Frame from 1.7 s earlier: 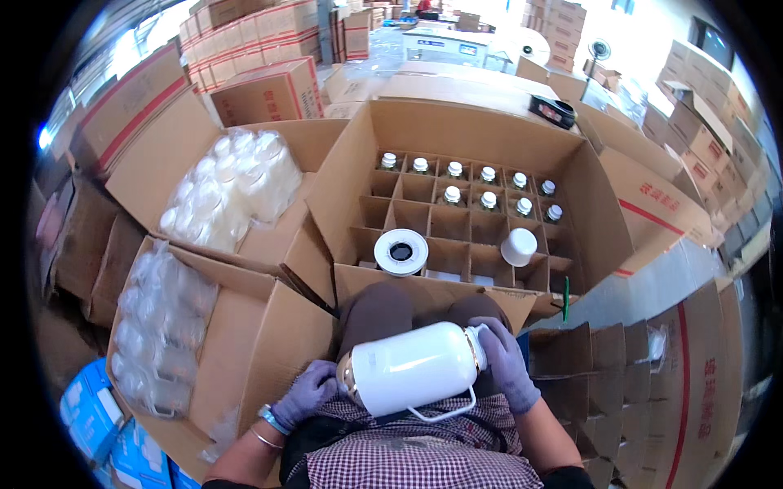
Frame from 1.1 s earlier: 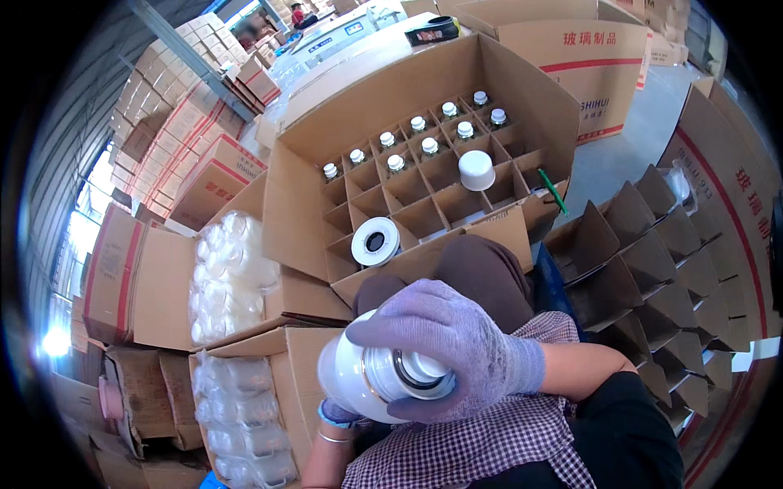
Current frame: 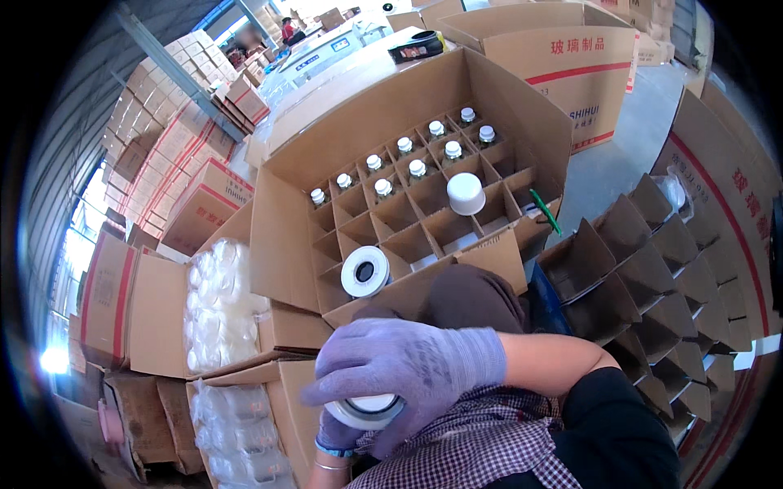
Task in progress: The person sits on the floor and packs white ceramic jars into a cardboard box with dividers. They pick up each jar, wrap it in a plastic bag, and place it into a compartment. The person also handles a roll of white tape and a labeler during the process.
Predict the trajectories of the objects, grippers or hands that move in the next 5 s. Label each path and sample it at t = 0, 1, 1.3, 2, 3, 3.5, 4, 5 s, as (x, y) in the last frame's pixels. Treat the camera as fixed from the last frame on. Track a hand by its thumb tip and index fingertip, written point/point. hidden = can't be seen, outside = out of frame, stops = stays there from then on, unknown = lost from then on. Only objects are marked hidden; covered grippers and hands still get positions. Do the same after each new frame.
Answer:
white thermos jug with handle: (362, 401) (357, 363) (398, 366) (422, 377) (422, 377) (422, 377) (415, 348) (418, 366)
white plastic cup cap: (465, 193) (453, 344) hidden hidden hidden hidden hidden hidden
white round base with black center: (365, 271) (365, 271) (365, 271) (363, 272) (414, 317) (400, 333) (394, 297) (391, 325)
left hand: (375, 399)/(354, 368) (350, 427)/(319, 407) (391, 390)/(380, 376) (344, 280)/(374, 266) (432, 361)/(391, 323) (419, 380)/(392, 340) (386, 321)/(389, 298) (401, 361)/(400, 333)
right hand: (379, 435)/(313, 397) (445, 300)/(435, 363) (430, 335)/(414, 295) (378, 292)/(365, 249) (392, 267)/(392, 244) (412, 269)/(402, 265) (415, 296)/(407, 286) (415, 299)/(406, 313)

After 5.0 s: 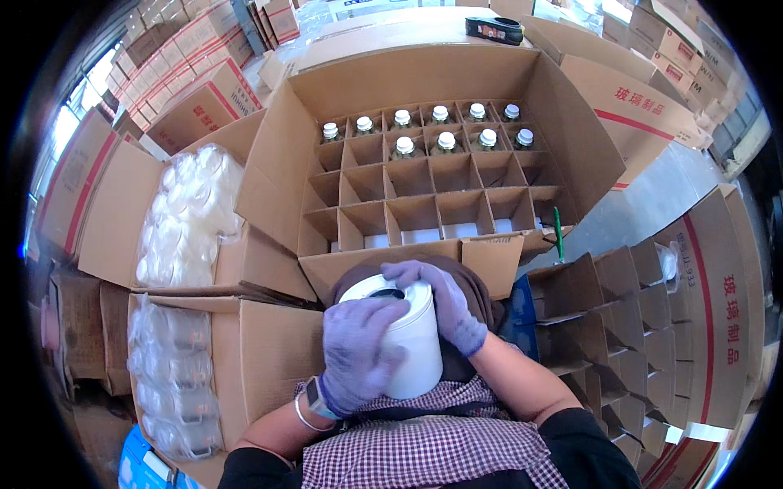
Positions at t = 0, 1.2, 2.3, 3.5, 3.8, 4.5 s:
white thermos jug with handle: (406, 348) (399, 374) (422, 368) (424, 346) (427, 359) (439, 368)
white round base with black center: (387, 297) (412, 351) (401, 330) (430, 316) (437, 345) (460, 356)
green-handled tool: (558, 233) (558, 233) (558, 233) (567, 214) (573, 369) (454, 326)
left hand: (398, 342)/(398, 309) (378, 387)/(379, 338) (406, 388)/(396, 330) (387, 366)/(388, 321) (381, 362)/(396, 332) (414, 419)/(404, 339)
right hand: (418, 275)/(403, 287) (403, 423)/(346, 379) (413, 330)/(384, 295) (557, 220)/(562, 219) (537, 333)/(530, 322) (472, 342)/(475, 321)

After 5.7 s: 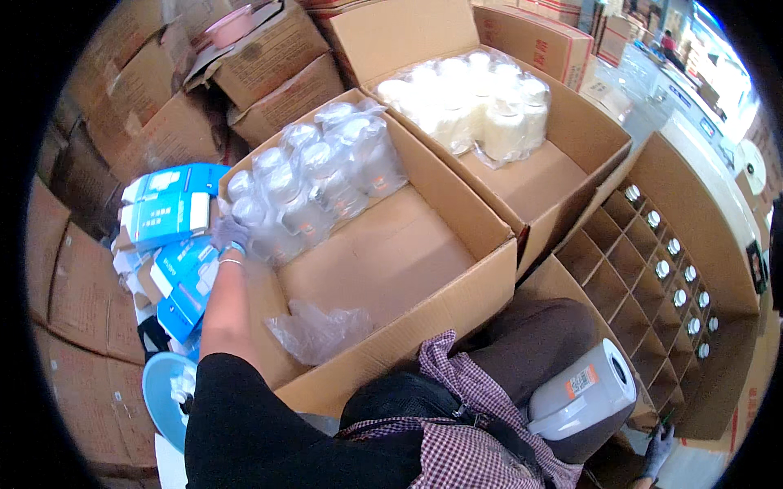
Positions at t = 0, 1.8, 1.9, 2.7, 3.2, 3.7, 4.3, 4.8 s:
white thermos jug with handle: (582, 394) (582, 394) (582, 394) (695, 404) outside outside outside outside
clear plastic bag: (251, 226) (623, 315) (622, 317) (705, 388) hidden outside outside outside
left hand: (236, 223)/(216, 208) (563, 337)/(566, 321) (550, 355)/(559, 334) (624, 456)/(633, 442) (591, 376)/(592, 370) (580, 332)/(579, 326) (578, 321)/(575, 314) (574, 325)/(576, 319)
right hand: (657, 424)/(664, 420) (606, 407)/(615, 398) (593, 419)/(603, 411) (607, 438)/(648, 451) unknown

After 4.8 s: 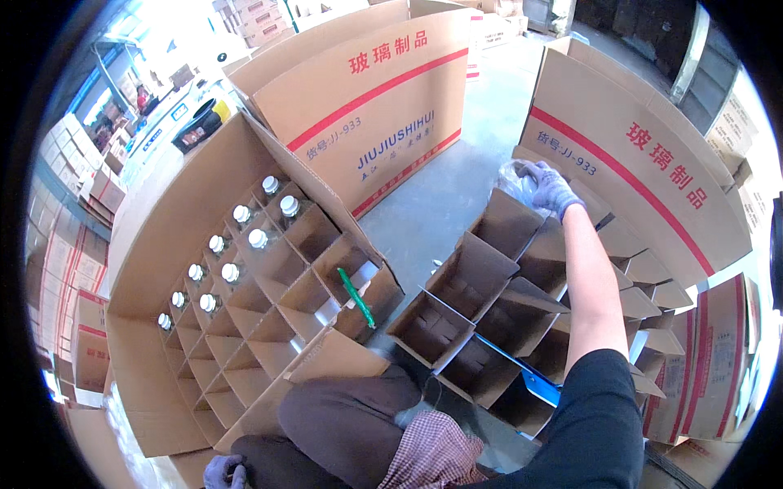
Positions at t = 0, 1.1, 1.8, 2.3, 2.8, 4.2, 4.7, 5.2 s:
left hand: (241, 468)/(240, 460) (242, 464)/(242, 456) (240, 465)/(240, 457) (242, 465)/(242, 457) (241, 466)/(241, 458) (239, 463)/(238, 456) (218, 471)/(216, 468) unknown
right hand: (526, 189)/(519, 173) (522, 204)/(531, 172) (552, 202)/(541, 168) (540, 173)/(552, 143) (525, 151)/(558, 136) (519, 191)/(533, 188) (534, 184)/(535, 176) (460, 217)/(457, 205)

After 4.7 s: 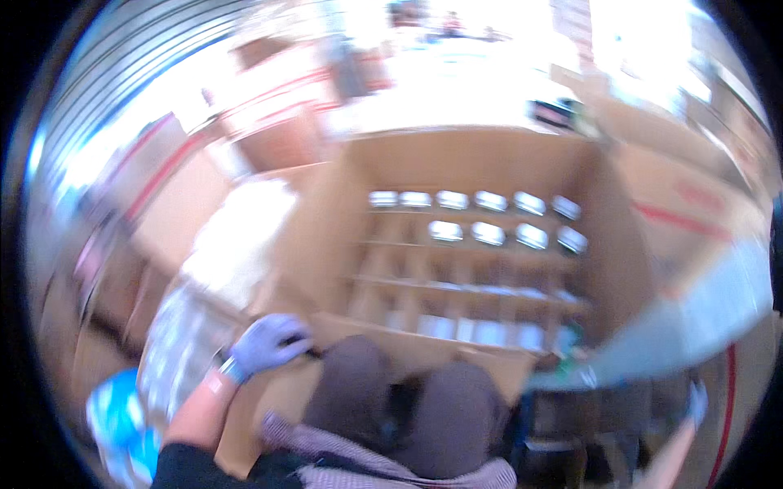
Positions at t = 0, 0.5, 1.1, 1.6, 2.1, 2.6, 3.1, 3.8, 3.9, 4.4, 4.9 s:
open cardboard box of bagged white jugs: (226, 385) (226, 385) (227, 397) (229, 398) (234, 396) (217, 401) (219, 401) (199, 360) stops
white thermos jug with handle: hidden (174, 421) (174, 421) (174, 421) (174, 421) (249, 474) (238, 468) (227, 372) (265, 352) (342, 363) (353, 379)
white round base with black center: hidden hidden hidden hidden hidden hidden hidden (137, 373) (169, 348) (243, 360) (270, 353)
left hand: (311, 349)/(308, 343) (166, 389)/(156, 386) (187, 460)/(188, 458) (182, 466)/(178, 463) (183, 461)/(183, 462) (220, 456)/(211, 456) (221, 462)/(203, 445) (161, 411)/(149, 360) (184, 384)/(182, 338) (245, 372)/(278, 355) (269, 361)/(301, 358)
right hand: (693, 384)/(697, 379) (662, 369)/(666, 359) (262, 413)/(241, 389) (304, 420)/(292, 409) (291, 417)/(281, 403) (286, 420)/(260, 394) (283, 417)/(262, 393) (299, 381)/(279, 372) (336, 377)/(324, 363) (397, 389)/(399, 365) (385, 445)/(410, 393)

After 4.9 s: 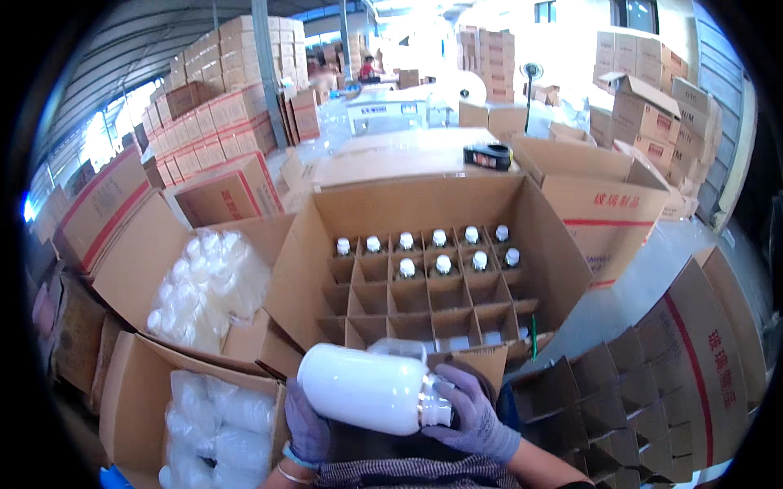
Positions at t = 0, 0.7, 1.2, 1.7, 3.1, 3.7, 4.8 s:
white thermos jug with handle: (371, 389) (537, 334) (526, 338) (467, 386) (351, 448) (347, 484) (394, 415)
white round base with black center: (306, 373) (422, 331) (413, 333) (413, 333) (413, 333) (413, 333) (405, 321)
silver glass liner with white stopper: (407, 269) (407, 269) (405, 266) (356, 415) hidden hidden hidden
left hand: (300, 384)/(321, 380) (423, 338)/(415, 321) (409, 269)/(397, 253) (367, 422)/(331, 330) (351, 444)/(349, 403) (310, 441)/(322, 403) (389, 362)/(371, 322)
right hand: (426, 428)/(440, 373) (574, 370)/(584, 358) (572, 368)/(577, 357) (550, 366)/(541, 341) (384, 470)/(409, 402) outside/(371, 474) (434, 300)/(420, 307)

